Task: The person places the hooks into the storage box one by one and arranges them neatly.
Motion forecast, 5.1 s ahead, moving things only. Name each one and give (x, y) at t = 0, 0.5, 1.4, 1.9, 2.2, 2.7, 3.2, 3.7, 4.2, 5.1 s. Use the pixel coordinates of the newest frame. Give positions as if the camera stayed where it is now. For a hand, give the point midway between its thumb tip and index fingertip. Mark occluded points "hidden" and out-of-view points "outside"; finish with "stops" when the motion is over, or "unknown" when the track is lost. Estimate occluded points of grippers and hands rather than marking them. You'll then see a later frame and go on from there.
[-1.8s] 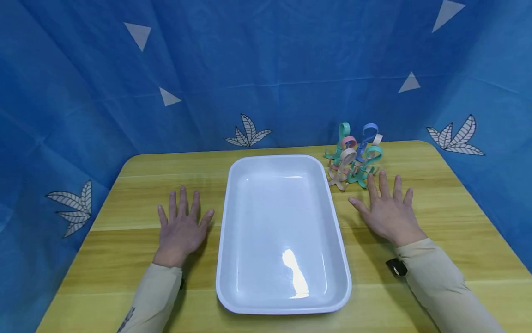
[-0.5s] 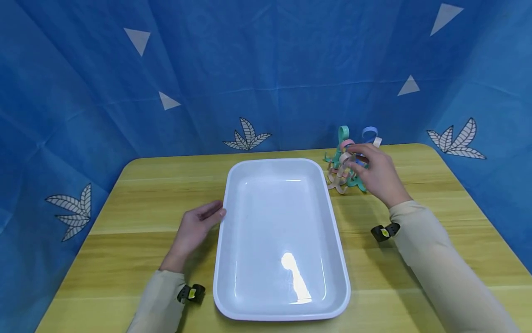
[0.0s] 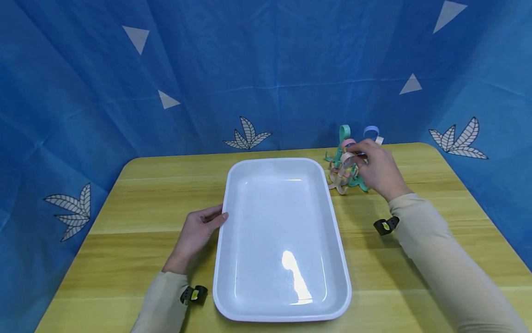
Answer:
beige plastic four-prong hook: (342, 175) (347, 162) (310, 170) (288, 171) (277, 174) (265, 179) stops
right hand: (351, 154) (355, 141) (312, 145) (286, 148) (273, 152) (261, 161) (260, 162) (264, 160) (295, 154) (379, 143)

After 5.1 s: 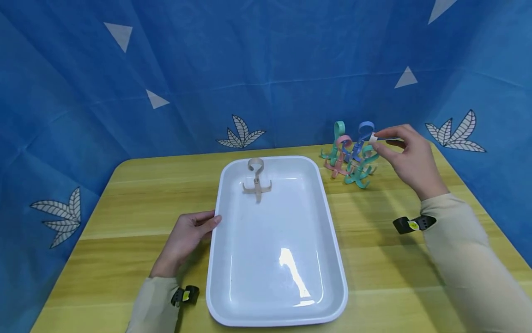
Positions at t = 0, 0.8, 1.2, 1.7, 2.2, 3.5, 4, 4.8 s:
green plastic four-prong hook: (362, 168) (362, 168) (362, 169) (371, 165) (371, 169) (295, 179) (293, 183) (297, 183)
right hand: (374, 139) (374, 149) (375, 149) (384, 143) (381, 146) (301, 160) (294, 165) (301, 167)

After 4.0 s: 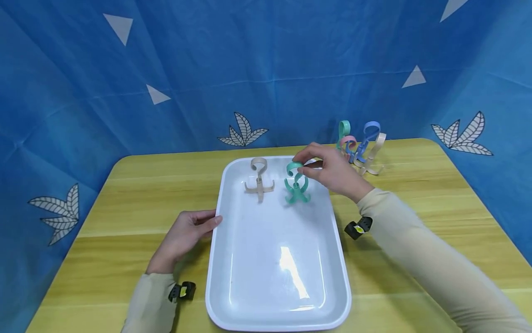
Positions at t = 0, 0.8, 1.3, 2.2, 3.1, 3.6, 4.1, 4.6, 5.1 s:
pink plastic four-prong hook: (348, 144) (348, 144) (348, 144) (348, 144) (348, 144) (342, 159) (343, 160) (344, 161) (348, 169)
right hand: (298, 166) (305, 168) (314, 165) (347, 154) (347, 138) (344, 139) (349, 140) (347, 141) (353, 146)

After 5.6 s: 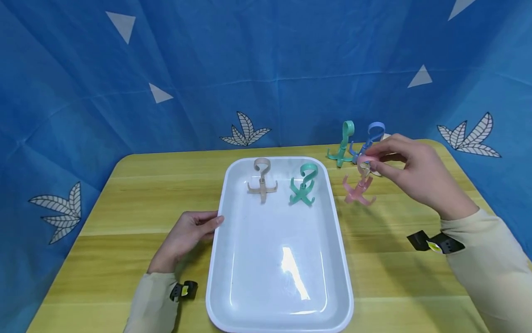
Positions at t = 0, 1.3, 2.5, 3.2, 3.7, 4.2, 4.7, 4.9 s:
pink plastic four-prong hook: (362, 183) (314, 201) (267, 208) (259, 212) stops
right hand: (365, 161) (315, 183) (260, 192) (254, 197) (267, 191) (298, 181) (329, 171) (341, 167)

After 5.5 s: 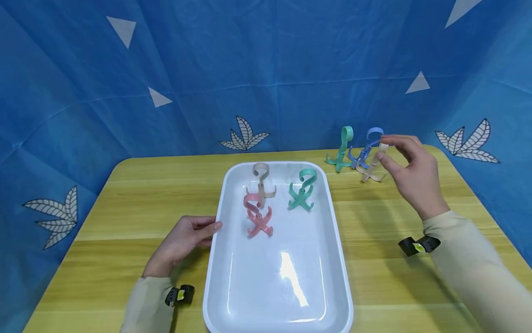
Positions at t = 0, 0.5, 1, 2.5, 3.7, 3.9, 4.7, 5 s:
beige plastic four-prong hook: (374, 163) (374, 163) (376, 161) (395, 168) (372, 188) (365, 192) (314, 204) (308, 210)
right hand: (379, 146) (388, 139) (382, 142) (407, 142) (382, 169) (375, 171) (320, 184) (312, 192)

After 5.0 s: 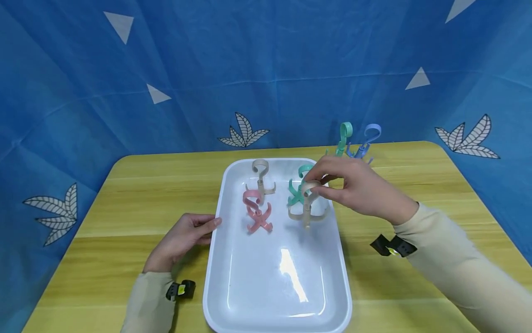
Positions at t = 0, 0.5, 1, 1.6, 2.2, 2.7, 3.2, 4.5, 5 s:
blue plastic four-prong hook: (366, 144) (366, 144) (366, 144) (366, 144) (366, 144) (366, 144) (366, 144) (364, 145) (377, 143)
right hand: (311, 189) (304, 194) (301, 198) (307, 195) (326, 183) (355, 156) (376, 133) (374, 126) (385, 122)

